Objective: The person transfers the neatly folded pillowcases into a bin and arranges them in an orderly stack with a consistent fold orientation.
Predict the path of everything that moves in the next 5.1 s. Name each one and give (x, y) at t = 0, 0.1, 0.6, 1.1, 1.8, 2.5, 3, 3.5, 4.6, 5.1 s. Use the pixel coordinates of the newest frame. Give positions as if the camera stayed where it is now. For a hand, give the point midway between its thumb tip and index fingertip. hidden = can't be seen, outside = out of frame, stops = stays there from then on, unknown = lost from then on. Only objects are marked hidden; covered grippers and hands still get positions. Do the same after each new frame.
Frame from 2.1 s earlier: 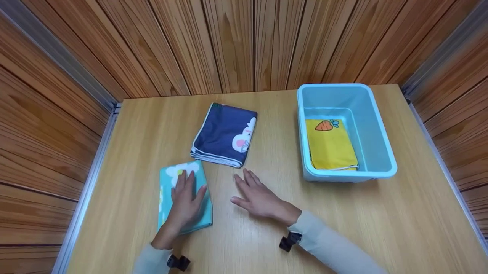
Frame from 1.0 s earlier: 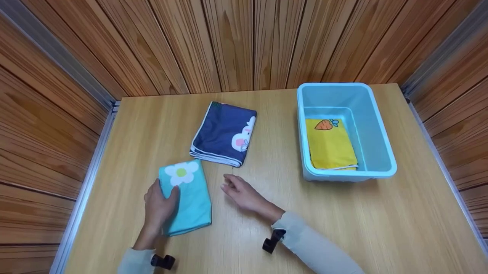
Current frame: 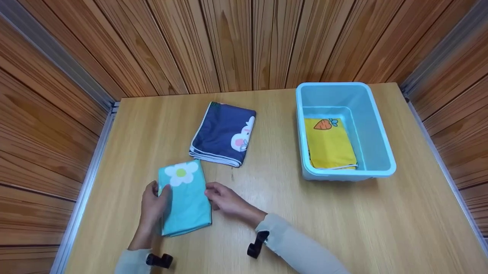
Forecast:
folded teal pillowcase with white flower: (185, 197) (185, 197) (185, 199) (185, 199) (186, 196) (188, 199) (190, 194) (194, 193) stops
left hand: (162, 185) (162, 185) (162, 186) (163, 185) (163, 181) (169, 183) (171, 182) (181, 183) unknown

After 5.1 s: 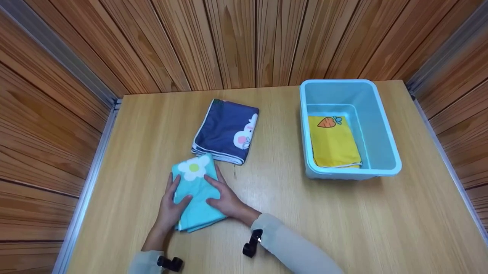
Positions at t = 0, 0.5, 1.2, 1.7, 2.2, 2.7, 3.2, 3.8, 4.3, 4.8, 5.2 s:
folded teal pillowcase with white flower: (197, 193) (196, 191) (196, 186) (196, 185) (195, 183) (195, 181) (197, 178) (199, 175) (200, 172) (201, 169) (206, 166)
left hand: (189, 183) (187, 181) (187, 176) (186, 175) (186, 172) (185, 171) (186, 167) (187, 165) (188, 160) (189, 158) (194, 154)
right hand: (208, 187) (206, 186) (207, 180) (207, 179) (207, 176) (208, 175) (209, 172) (211, 168) (212, 165) (214, 162) (218, 159)

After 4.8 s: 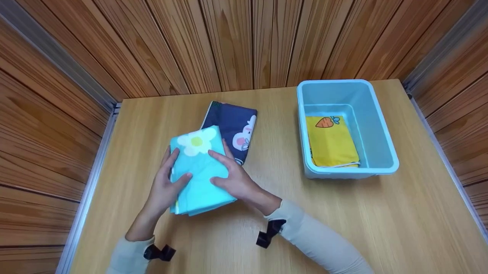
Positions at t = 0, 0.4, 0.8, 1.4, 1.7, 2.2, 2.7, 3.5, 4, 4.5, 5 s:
folded teal pillowcase with white flower: (201, 170) (205, 168) (211, 165) (218, 161) (222, 160) (229, 156) (235, 153) (247, 148) (254, 145) (261, 142) (268, 140)
left hand: (188, 160) (193, 157) (198, 153) (205, 149) (209, 147) (215, 144) (222, 142) (233, 136) (239, 133) (246, 130) (252, 128)
right hand: (213, 163) (217, 161) (224, 158) (231, 153) unknown

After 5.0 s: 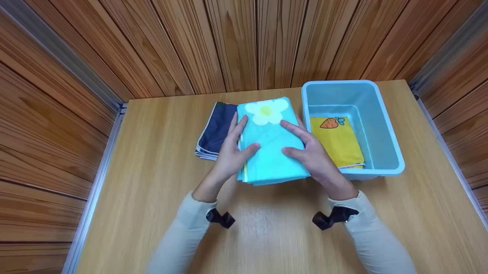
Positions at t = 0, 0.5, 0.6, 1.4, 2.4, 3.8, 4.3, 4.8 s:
folded teal pillowcase with white flower: (271, 141) (278, 140) (281, 140) (295, 139) (312, 136) (338, 129) (344, 127) (347, 124)
left hand: (256, 129) (263, 127) (265, 127) (279, 125) (295, 121) (321, 113) (326, 111) (329, 107)
right hand: (286, 134) (293, 133) (295, 133) (310, 131) (326, 128) (355, 122) (360, 119) (362, 114)

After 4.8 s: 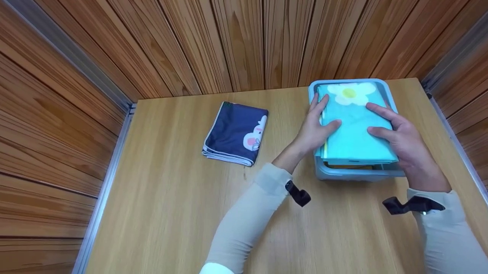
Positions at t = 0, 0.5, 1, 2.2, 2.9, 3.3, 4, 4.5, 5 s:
folded teal pillowcase with white flower: (355, 123) (357, 119) (359, 121) (359, 124) (348, 143) stops
left hand: (337, 106) (338, 103) (341, 106) (343, 107) (348, 107) (347, 107) (334, 107) (322, 114) (307, 119)
right hand: (371, 114) (372, 109) (375, 110) (375, 111) (376, 110) (370, 112) (358, 119) (346, 125) (334, 130)

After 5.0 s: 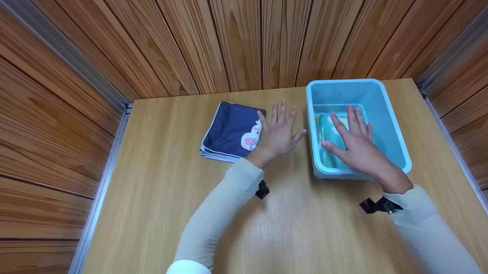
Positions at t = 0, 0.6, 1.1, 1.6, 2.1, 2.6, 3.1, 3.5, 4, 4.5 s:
left hand: (305, 119) (291, 121) (281, 124) (272, 126) (267, 126) (260, 126) unknown
right hand: (331, 130) (319, 131) (307, 133) (296, 138) (281, 143) (270, 146) (264, 147) (265, 145) (262, 139) (262, 140)

